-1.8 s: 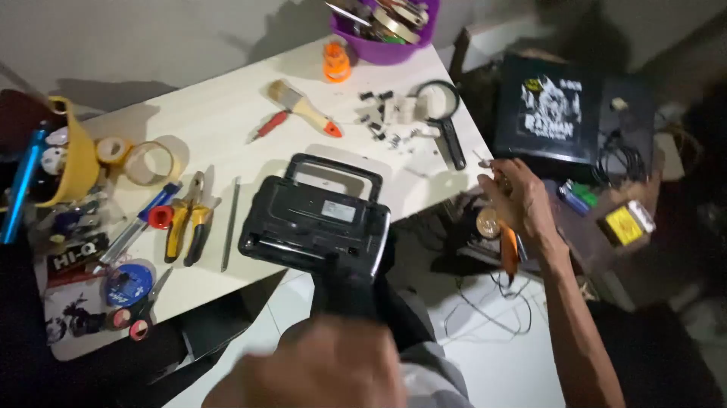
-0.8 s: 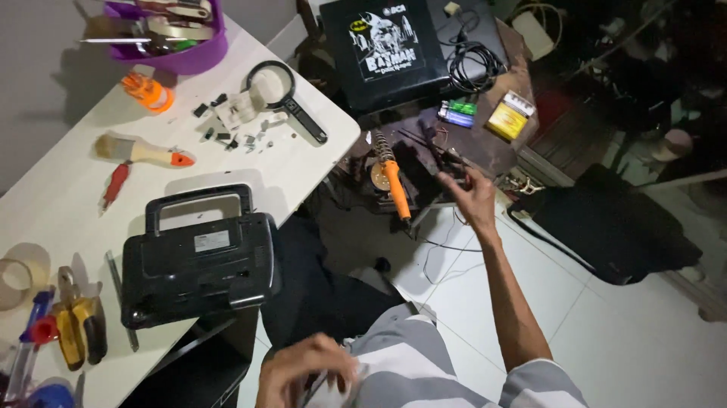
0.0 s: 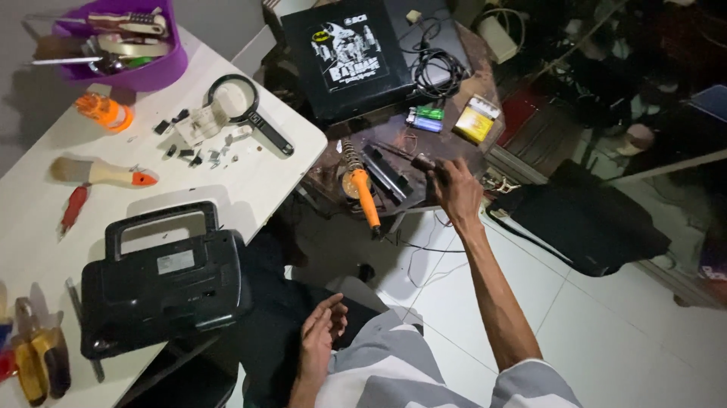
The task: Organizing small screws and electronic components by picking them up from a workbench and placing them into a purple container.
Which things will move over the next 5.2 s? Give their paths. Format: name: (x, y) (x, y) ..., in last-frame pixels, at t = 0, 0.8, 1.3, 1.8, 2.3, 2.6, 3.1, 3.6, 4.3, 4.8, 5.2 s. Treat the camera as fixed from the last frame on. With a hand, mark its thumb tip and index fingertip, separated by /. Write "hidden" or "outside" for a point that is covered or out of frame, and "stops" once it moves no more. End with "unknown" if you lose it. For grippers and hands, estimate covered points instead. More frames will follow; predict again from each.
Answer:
thin dark metal hand tool: (409, 158) (409, 158) (409, 158) (409, 158) (409, 158) (409, 158) (409, 158) (412, 139) stops
blue lighter: (425, 124) (425, 124) (429, 132) (435, 139) (432, 124) (425, 127) stops
green lighter: (429, 113) (429, 113) (440, 130) (446, 139) (446, 123) stops
left hand: (329, 310)/(341, 295) (316, 303)/(326, 291) (320, 303)/(328, 287) stops
right hand: (433, 175)/(439, 159) (440, 142)/(440, 126) (432, 147)/(450, 124) (440, 153)/(453, 135) (442, 138)/(446, 111) (439, 128)/(439, 118) (425, 151)/(425, 140) (424, 146)/(429, 150) (422, 151)/(423, 146) (426, 153)/(436, 154) (425, 148)/(422, 145)

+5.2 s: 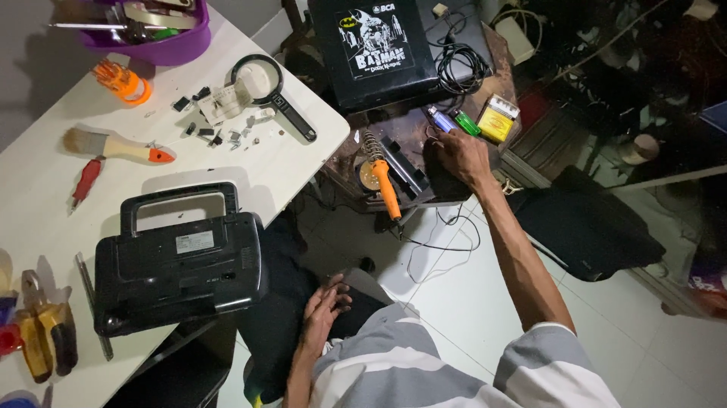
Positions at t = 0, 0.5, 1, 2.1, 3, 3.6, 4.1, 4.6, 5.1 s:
thin dark metal hand tool: (434, 136) (434, 145) (428, 172) (437, 143) (358, 142) (285, 140) hidden hidden hidden
left hand: (333, 292)/(340, 276) (334, 292)/(341, 277) (333, 292)/(341, 277) (343, 293)/(350, 279) (343, 296)/(349, 280) (338, 299)/(347, 284) (328, 313)/(349, 298) (133, 397)/(146, 383) (23, 400)/(57, 406)
right hand: (441, 144)/(437, 141) (439, 153)/(431, 141) (420, 175)/(428, 175) (442, 148)/(438, 138) (370, 143)/(374, 138) (277, 152)/(276, 157) (276, 160)/(284, 148) (279, 172)/(293, 162) (286, 163)/(303, 161)

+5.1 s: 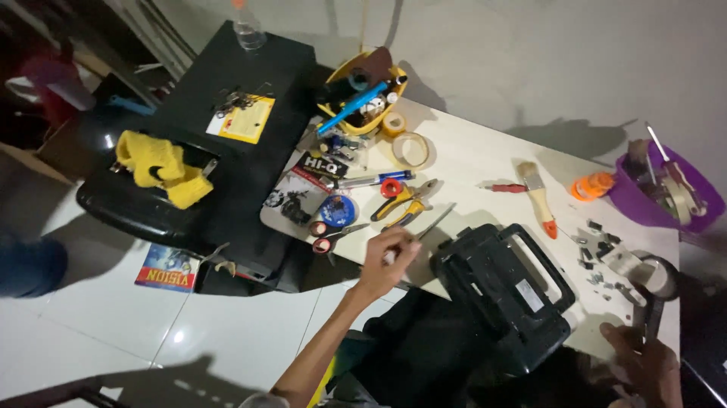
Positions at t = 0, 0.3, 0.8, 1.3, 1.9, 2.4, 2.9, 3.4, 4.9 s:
thin dark metal hand tool: hidden hidden hidden hidden hidden (647, 338) (624, 361) hidden (512, 309)
clear plastic parts box: (344, 146) (344, 146) (344, 146) (344, 146) (344, 146) (344, 146) (343, 149) (428, 225) (487, 272)
left hand: (419, 245)/(413, 263) (434, 240)/(425, 248) (435, 242)/(420, 252) (436, 239)/(422, 251) (436, 236)/(422, 248) (317, 150)/(319, 160) (322, 146)/(322, 143) (415, 223)/(409, 239) (483, 281)/(482, 292)
right hand: (605, 331)/(606, 341) (602, 329)/(607, 335) (606, 321)/(608, 343) (625, 339)/(634, 348) (710, 260)/(702, 271) (622, 319)/(637, 326) (597, 338)/(598, 343) (523, 311)/(532, 304) (503, 298)/(501, 294)

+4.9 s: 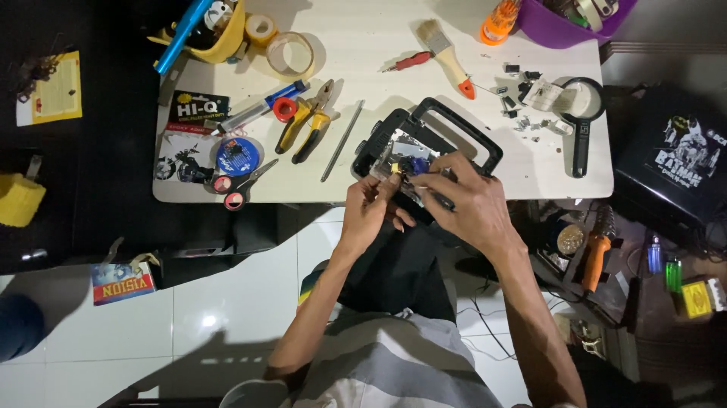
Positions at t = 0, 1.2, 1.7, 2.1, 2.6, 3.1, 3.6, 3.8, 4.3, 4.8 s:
thin dark metal hand tool: (432, 195) (455, 177) (475, 164) (501, 151) (496, 129) (443, 117) (437, 122) stops
clear plastic parts box: (407, 167) (416, 172) (420, 174) (401, 170) (356, 177) (346, 175) (324, 166) (319, 165) stops
left hand: (401, 178)/(407, 189) (402, 178)/(407, 196) (399, 181)/(410, 191) (383, 178)/(388, 191) (335, 190)/(345, 194) (330, 190)/(339, 192) (309, 179)/(318, 188) stops
right hand: (421, 188)/(417, 185) (436, 173)/(449, 187) (452, 166)/(446, 172) (488, 150)/(486, 156) (464, 141)/(465, 143) (431, 119)/(430, 118) (427, 124)/(425, 121) (424, 123)/(419, 117) (429, 126)/(425, 124) (428, 126)/(427, 121)

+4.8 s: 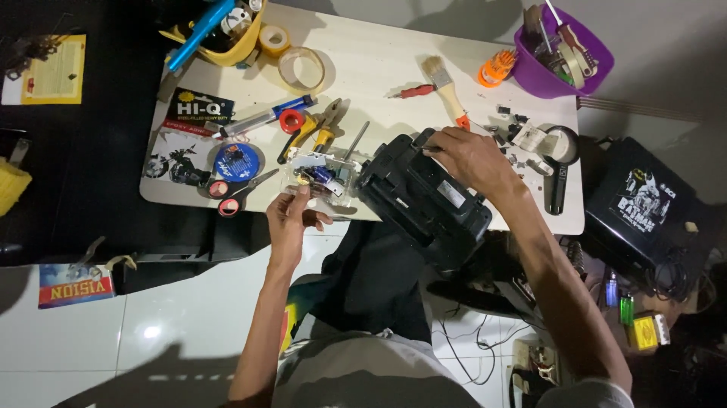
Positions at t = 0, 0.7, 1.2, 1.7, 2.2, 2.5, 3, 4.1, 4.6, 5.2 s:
thin dark metal hand tool: (434, 150) (437, 153) (435, 153) (438, 152) (441, 150) (443, 149) (414, 205) (439, 213) (434, 213) (431, 223)
clear plastic parts box: (320, 178) (321, 179) (321, 178) (321, 177) (331, 184) (360, 192) (381, 200) (394, 206) (394, 207) (387, 210)
small blue cylindrical component: (321, 175) (321, 175) (321, 175) (321, 175) (321, 175) (321, 175) (384, 195) (419, 202) (412, 201) (388, 227)
left hand: (307, 189)/(312, 201) (308, 189)/(308, 206) (308, 188)/(309, 205) (309, 188)/(309, 206) (313, 197)/(319, 207) (339, 203)/(346, 215) (369, 211)/(373, 221) (380, 221)/(384, 237) (382, 221)/(384, 236) (374, 220)/(373, 240)
right hand: (431, 154)/(430, 149) (436, 158)/(432, 155) (431, 156)/(429, 153) (434, 155)/(426, 147) (430, 157)/(429, 151) (427, 148)/(429, 141) (393, 202)/(393, 190) (413, 205)/(425, 196) (401, 202)/(409, 192) (412, 219)/(416, 208)

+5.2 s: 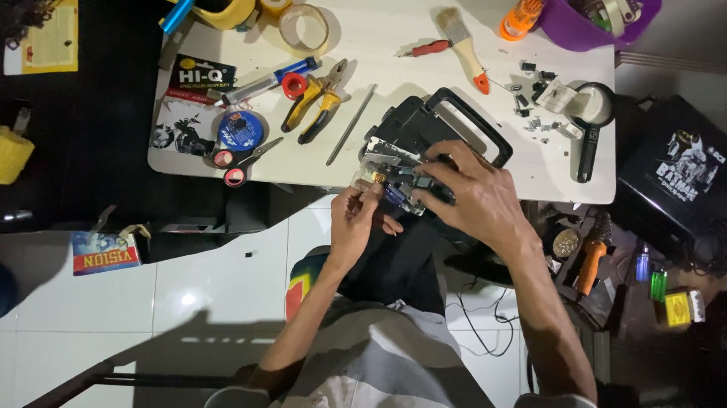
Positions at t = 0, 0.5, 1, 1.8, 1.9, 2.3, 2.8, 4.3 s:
thin dark metal hand tool: (438, 190) (441, 173) (431, 170) (451, 174) (443, 180) (427, 200) (432, 196) hidden
clear plastic parts box: (393, 178) (389, 179) (391, 178) (394, 177) (394, 178) (391, 173) (392, 173) (197, 69)
small blue cylindrical component: (395, 196) (395, 196) (395, 196) (395, 196) (395, 196) (397, 196) (413, 189) hidden
left hand: (379, 188)/(378, 209) (374, 189)/(380, 203) (378, 191)/(386, 197) (378, 188)/(374, 210) (380, 191)/(379, 211) (380, 190)/(388, 208) (381, 191)/(390, 206) (198, 76)/(198, 78)
right hand: (418, 186)/(422, 175) (414, 175)/(442, 178) (407, 167)/(420, 176) (430, 173)/(434, 157) (419, 177)/(423, 162) (400, 200)/(417, 191) (404, 202)/(422, 186) (550, 152)/(548, 152)

